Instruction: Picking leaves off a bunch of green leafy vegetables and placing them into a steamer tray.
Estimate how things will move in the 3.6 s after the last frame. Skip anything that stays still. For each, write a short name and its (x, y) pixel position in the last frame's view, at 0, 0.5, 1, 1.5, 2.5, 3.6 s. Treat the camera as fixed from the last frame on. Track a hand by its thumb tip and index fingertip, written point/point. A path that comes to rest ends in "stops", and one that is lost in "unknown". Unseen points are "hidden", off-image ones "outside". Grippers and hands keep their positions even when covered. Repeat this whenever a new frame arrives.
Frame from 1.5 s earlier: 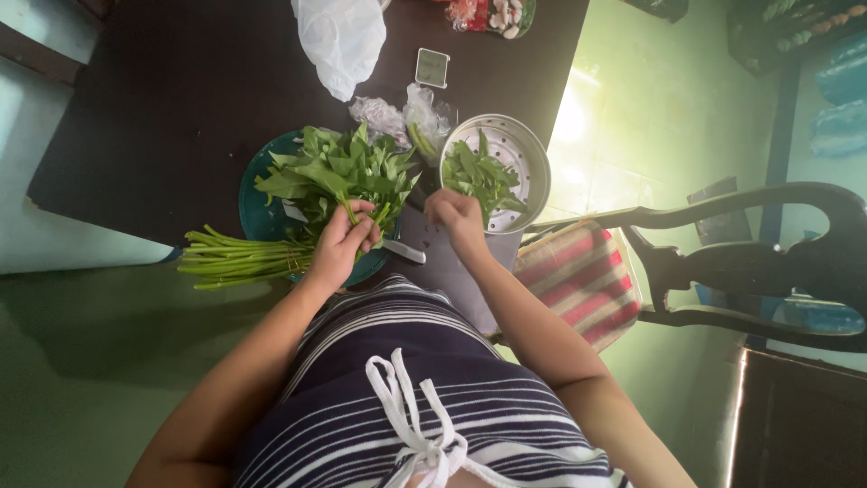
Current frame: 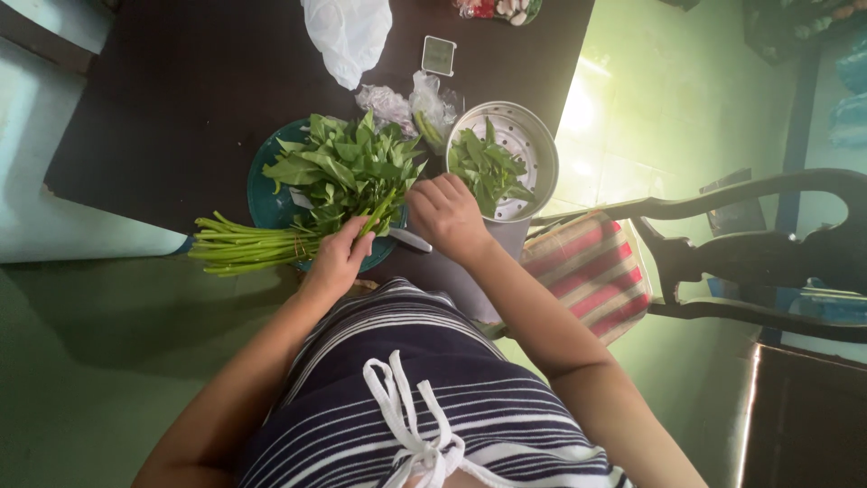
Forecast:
left hand: (373, 235)/(372, 219) (367, 230)/(369, 228) (363, 222)/(373, 222) (367, 228)/(366, 222) (375, 243)/(372, 225) (362, 255)/(366, 243)
right hand: (413, 209)/(407, 197) (452, 170)/(452, 168) (395, 211)/(386, 188) (373, 229)/(379, 221) (432, 205)/(421, 185) (367, 250)/(377, 246)

